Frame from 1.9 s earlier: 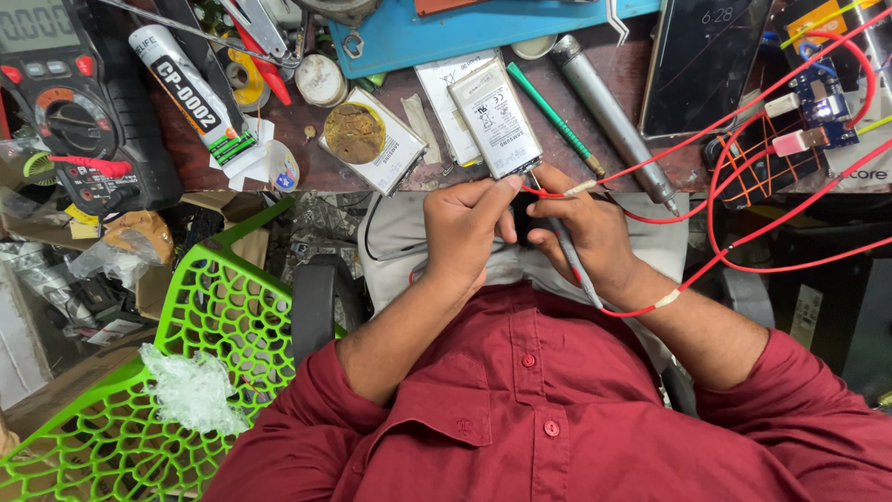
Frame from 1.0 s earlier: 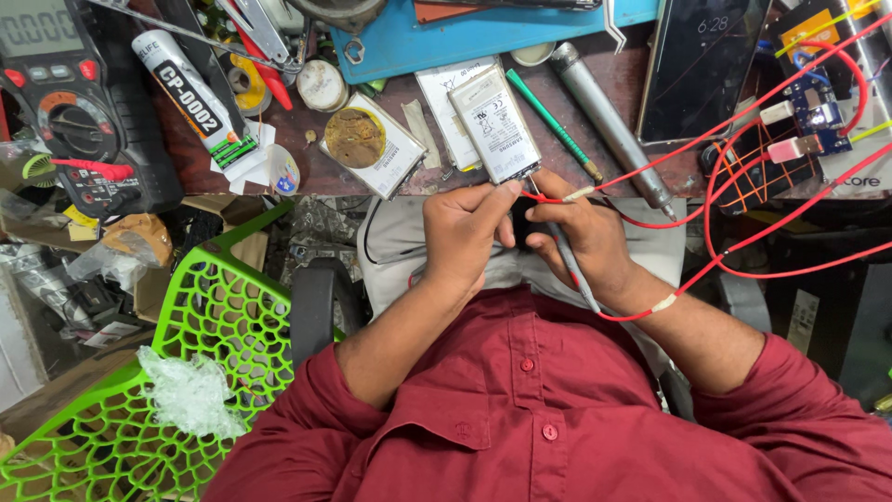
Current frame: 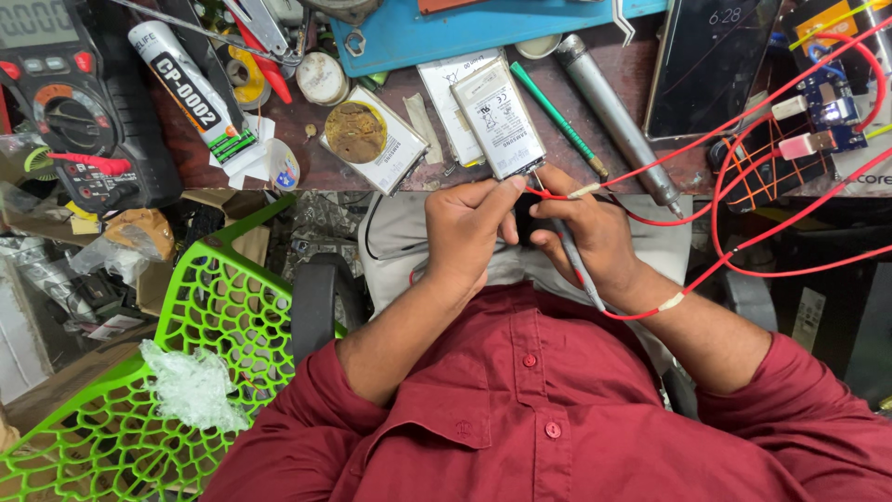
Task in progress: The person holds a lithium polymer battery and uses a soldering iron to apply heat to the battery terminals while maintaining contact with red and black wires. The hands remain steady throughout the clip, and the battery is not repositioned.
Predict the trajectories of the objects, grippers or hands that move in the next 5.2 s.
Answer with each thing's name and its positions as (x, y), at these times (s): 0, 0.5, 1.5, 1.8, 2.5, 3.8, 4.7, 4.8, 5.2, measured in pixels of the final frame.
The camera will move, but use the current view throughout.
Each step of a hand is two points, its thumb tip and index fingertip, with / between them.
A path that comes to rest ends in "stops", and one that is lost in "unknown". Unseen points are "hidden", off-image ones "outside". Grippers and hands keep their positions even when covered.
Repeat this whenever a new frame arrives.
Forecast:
grey pen-shaped probe with red wire: (574, 258) (572, 257) (575, 258) (575, 258) (572, 258) (553, 266) (554, 260) (555, 261) (561, 262)
left hand: (515, 183)/(523, 205) (514, 183)/(523, 202) (517, 182)/(524, 210) (516, 183)/(522, 210) (515, 186)/(524, 202) (492, 188)/(495, 216) (497, 186)/(502, 207) (498, 187)/(504, 206) (502, 189)/(510, 207)
right hand: (528, 235)/(541, 207) (526, 235)/(540, 208) (528, 235)/(542, 209) (528, 235)/(542, 208) (527, 236)/(541, 209) (506, 244)/(516, 214) (510, 245)/(521, 215) stops

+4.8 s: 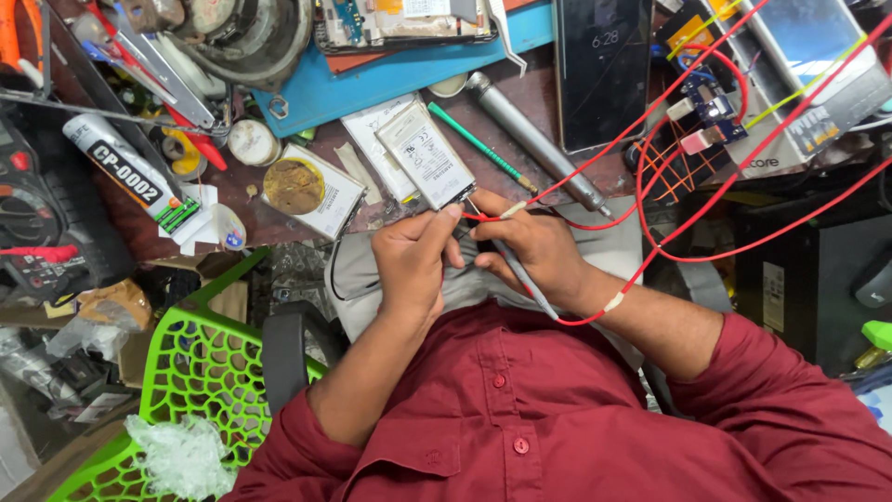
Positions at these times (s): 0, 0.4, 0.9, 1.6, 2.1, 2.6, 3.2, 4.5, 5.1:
grey pen-shaped probe with red wire: (520, 273) (525, 273) (528, 275) (527, 275) (525, 275) (520, 267) (516, 253) (515, 261) (516, 262)
right hand: (476, 264)/(482, 234) (480, 261)/(484, 232) (484, 262)/(488, 233) (482, 261)/(489, 234) (480, 260)/(486, 233) (479, 253)/(480, 228) (475, 237)/(477, 214) (474, 244)/(479, 223) (477, 248)/(480, 223)

